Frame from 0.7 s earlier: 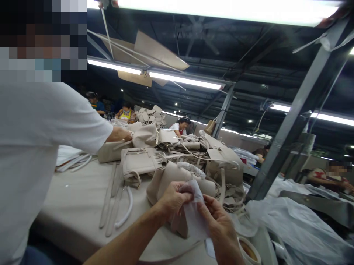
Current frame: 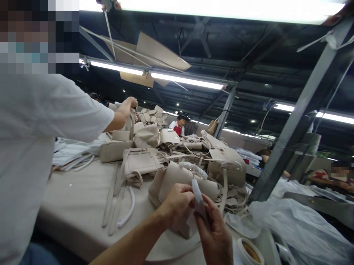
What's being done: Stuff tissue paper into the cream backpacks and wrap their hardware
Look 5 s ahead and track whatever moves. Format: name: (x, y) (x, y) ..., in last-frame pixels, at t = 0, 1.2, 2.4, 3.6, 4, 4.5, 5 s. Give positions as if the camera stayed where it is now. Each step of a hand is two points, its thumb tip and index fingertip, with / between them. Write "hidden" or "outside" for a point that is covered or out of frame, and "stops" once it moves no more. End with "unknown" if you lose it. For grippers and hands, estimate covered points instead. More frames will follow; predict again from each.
white tissue paper sheet: (199, 202) (195, 202) (185, 211) (184, 206) (187, 204) (188, 209) (183, 209)
left hand: (194, 198)/(201, 202) (203, 190)/(197, 194) (190, 187)/(184, 194) (193, 192)/(188, 188) (194, 192)/(187, 187) (198, 194)/(194, 196) (192, 192)/(189, 199)
right hand: (196, 212)/(202, 197) (199, 215)/(199, 225) (187, 188)/(186, 188) (188, 190)/(191, 189) (191, 188)/(191, 186) (197, 193)/(195, 189) (300, 258)/outside

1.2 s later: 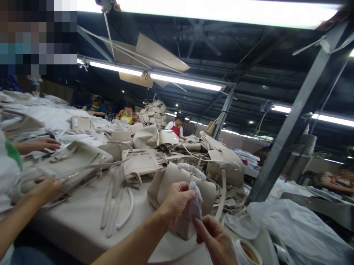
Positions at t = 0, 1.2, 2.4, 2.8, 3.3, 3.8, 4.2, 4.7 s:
white tissue paper sheet: (194, 204) (185, 212) (184, 207) (187, 206) (188, 211) (183, 210) (184, 210) (187, 201)
left hand: (202, 191)/(197, 195) (189, 188)/(184, 196) (192, 194)/(187, 189) (194, 193)/(186, 188) (197, 195)/(193, 198) (192, 194)/(189, 201) stops
right hand: (199, 216)/(198, 227) (187, 190)/(186, 189) (187, 192)/(191, 190) (191, 189)/(190, 188) (196, 194)/(194, 190) (299, 260)/outside outside (259, 264)/outside

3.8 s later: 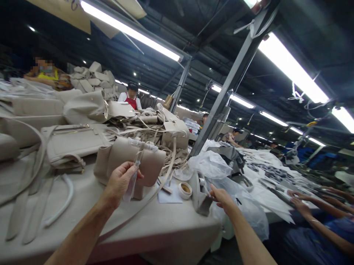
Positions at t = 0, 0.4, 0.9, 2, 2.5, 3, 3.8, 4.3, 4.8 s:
cream backpack: (130, 166) (130, 166) (130, 166) (130, 166) (130, 166) (130, 166) (130, 166) (130, 166) (122, 163)
white tissue paper sheet: (131, 183) (132, 182) (136, 173) (132, 178) (130, 185) (129, 193) (128, 190) (126, 185) hidden
left hand: (141, 165)/(139, 172) (141, 164)/(138, 170) (139, 165)/(139, 170) (133, 176)/(140, 168) (133, 169)/(133, 171) (133, 174)/(128, 178) (132, 170)/(126, 176) (130, 185)/(126, 188) (103, 183)/(117, 185)
right hand: (209, 184)/(211, 193) (212, 190)/(212, 194) (189, 197)/(188, 203) (136, 166)/(140, 176) (133, 170)/(136, 173) (131, 169)/(135, 163) (134, 169)/(133, 158) (141, 160)/(140, 158) unknown

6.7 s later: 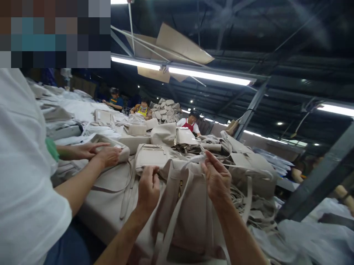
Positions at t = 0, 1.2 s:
cream backpack: (185, 210) (193, 211)
left hand: (158, 176)/(163, 172) (180, 192)/(175, 194)
right hand: (204, 162)/(207, 155) (183, 194)/(176, 181)

